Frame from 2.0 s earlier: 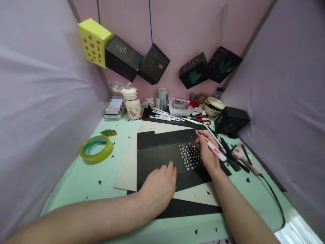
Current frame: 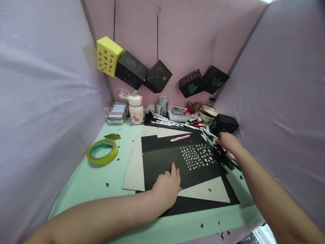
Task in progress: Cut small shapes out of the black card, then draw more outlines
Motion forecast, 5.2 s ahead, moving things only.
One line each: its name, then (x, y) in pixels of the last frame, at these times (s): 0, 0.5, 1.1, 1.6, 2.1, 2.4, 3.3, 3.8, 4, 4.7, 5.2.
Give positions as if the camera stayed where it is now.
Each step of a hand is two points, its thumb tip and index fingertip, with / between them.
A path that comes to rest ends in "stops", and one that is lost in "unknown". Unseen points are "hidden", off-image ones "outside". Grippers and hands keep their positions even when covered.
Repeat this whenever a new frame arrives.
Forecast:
white pen: (214, 137) (216, 142) (200, 146) (202, 143) (214, 140) (205, 134) (189, 137) (192, 135) (197, 132) (187, 138) (186, 138)
left hand: (179, 187)/(178, 170) (180, 188)/(178, 169) (180, 191)/(180, 169) (170, 175)/(170, 158) (175, 169)/(170, 162) (176, 169)/(175, 156) stops
right hand: (217, 140)/(219, 140) (204, 138)/(207, 140) (191, 144)/(193, 152) (195, 141)/(193, 143) (204, 139)/(207, 142) (196, 137)/(197, 137) (181, 143)/(182, 145) (186, 141)/(188, 143) (192, 137)/(195, 139) (180, 145)/(185, 148) (180, 145)/(184, 148)

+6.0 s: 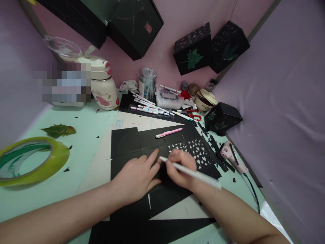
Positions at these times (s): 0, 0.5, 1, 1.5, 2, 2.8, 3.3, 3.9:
white pen: (190, 172) (182, 150) (185, 147) (183, 149) stops
right hand: (166, 165)/(170, 172) (167, 148)/(172, 153) (169, 146)/(174, 151) (167, 147)/(172, 152) stops

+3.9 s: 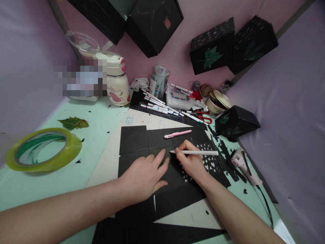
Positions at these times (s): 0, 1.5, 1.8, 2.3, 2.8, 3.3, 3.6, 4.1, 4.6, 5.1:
white pen: (194, 152) (195, 154) (194, 154) (193, 154) (195, 153) (194, 152) (203, 147) (202, 148) (193, 149) (191, 154)
right hand: (176, 149)/(181, 155) (177, 150)/(183, 157) (176, 151)/(183, 157) (175, 150)/(181, 156) (177, 150)/(184, 156) (178, 150)/(185, 156) (186, 144)/(191, 150) (185, 141)/(185, 140) (179, 145)/(178, 148) (178, 149)/(177, 154)

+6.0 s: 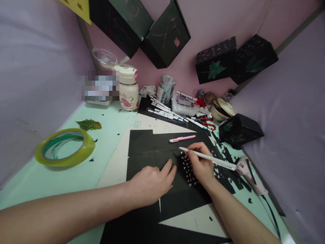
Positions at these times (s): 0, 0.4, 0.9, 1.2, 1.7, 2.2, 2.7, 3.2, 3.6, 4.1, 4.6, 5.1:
white pen: (207, 157) (193, 153) (203, 156) (194, 155) stops
left hand: (170, 184)/(174, 168) (169, 184)/(172, 168) (168, 181)/(167, 166) stops
right hand: (190, 150)/(190, 152) (180, 151)/(182, 155) (185, 149)/(186, 154) (179, 152)/(181, 158) (177, 153)/(180, 158) (178, 153)/(180, 159) (177, 153)/(180, 159) (179, 154)/(184, 159) (180, 152)/(184, 158) (177, 153)/(180, 159) (177, 154)/(180, 160) (179, 152)/(183, 159)

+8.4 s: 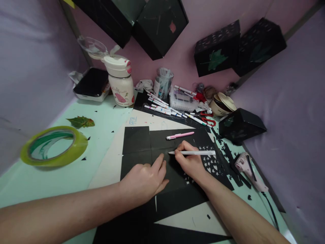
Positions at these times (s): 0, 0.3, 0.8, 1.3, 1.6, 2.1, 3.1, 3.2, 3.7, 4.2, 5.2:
white pen: (192, 152) (192, 153) (192, 153) (202, 149) (201, 149) (205, 146) (185, 153) (184, 153) (184, 154) (185, 154) (188, 154)
left hand: (164, 178)/(164, 163) (164, 178)/(164, 163) (164, 179)/(164, 163) (165, 179)/(164, 163) (166, 179)/(165, 167) (164, 177)/(161, 165) (162, 173)/(161, 162) stops
right hand: (176, 151)/(181, 157) (176, 151)/(181, 157) (176, 152)/(182, 157) (185, 143)/(186, 148) (185, 142)/(183, 142) (188, 141)/(187, 145) (169, 151)/(169, 156) (169, 150)/(169, 156) (168, 153)/(170, 159) (168, 151)/(169, 157) (170, 152)/(173, 158)

